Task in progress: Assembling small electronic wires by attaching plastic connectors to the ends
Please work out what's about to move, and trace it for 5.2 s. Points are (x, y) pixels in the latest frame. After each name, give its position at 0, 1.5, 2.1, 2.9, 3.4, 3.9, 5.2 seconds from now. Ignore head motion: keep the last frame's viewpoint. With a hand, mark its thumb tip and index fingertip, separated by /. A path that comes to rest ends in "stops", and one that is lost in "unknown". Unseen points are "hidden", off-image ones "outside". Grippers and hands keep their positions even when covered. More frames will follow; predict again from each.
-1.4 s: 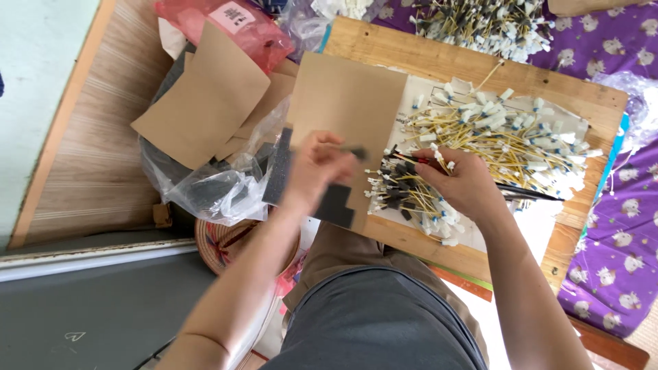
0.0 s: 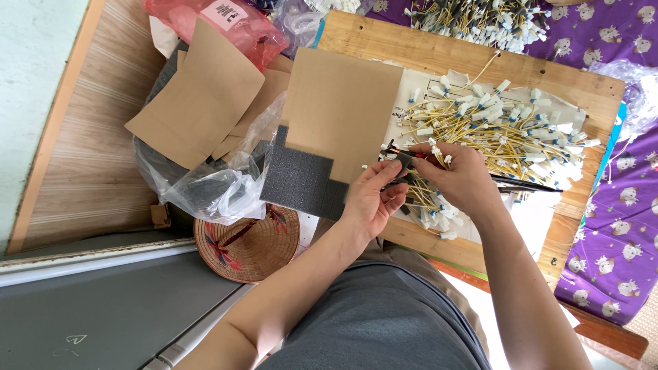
bunch of yellow wires with white connectors: (439, 154) (448, 181) (447, 189) (458, 171) (523, 158) (440, 172) (431, 152)
dark gray foam strip: (402, 162) (405, 185) (402, 174) (409, 181) hidden hidden hidden
yellow wire with white connector: hidden (414, 176) (389, 170) (396, 182) hidden hidden hidden
left hand: (399, 163)/(393, 166) (400, 184)/(400, 170) (386, 153)/(401, 155) (413, 192)/(419, 140) (412, 179)/(417, 177) (428, 168)/(430, 158) (285, 146)/(261, 135)
right hand: (416, 164)/(413, 152) (418, 177)/(418, 175) (412, 184)/(413, 180) (418, 185)/(420, 187) (503, 133)/(480, 138) (413, 175)/(422, 200) (410, 161)/(419, 154)

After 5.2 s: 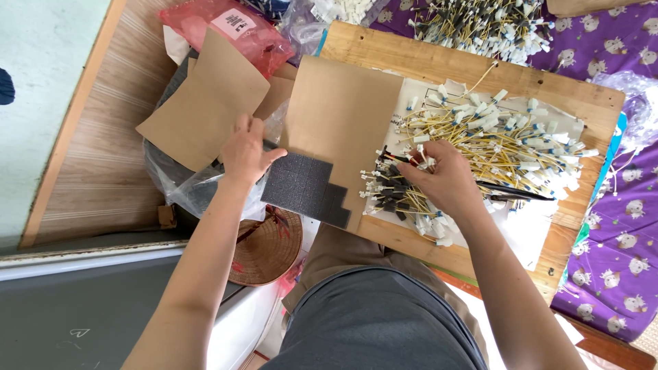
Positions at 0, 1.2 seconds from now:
left hand: (285, 151)/(261, 139) (398, 162)/(394, 170)

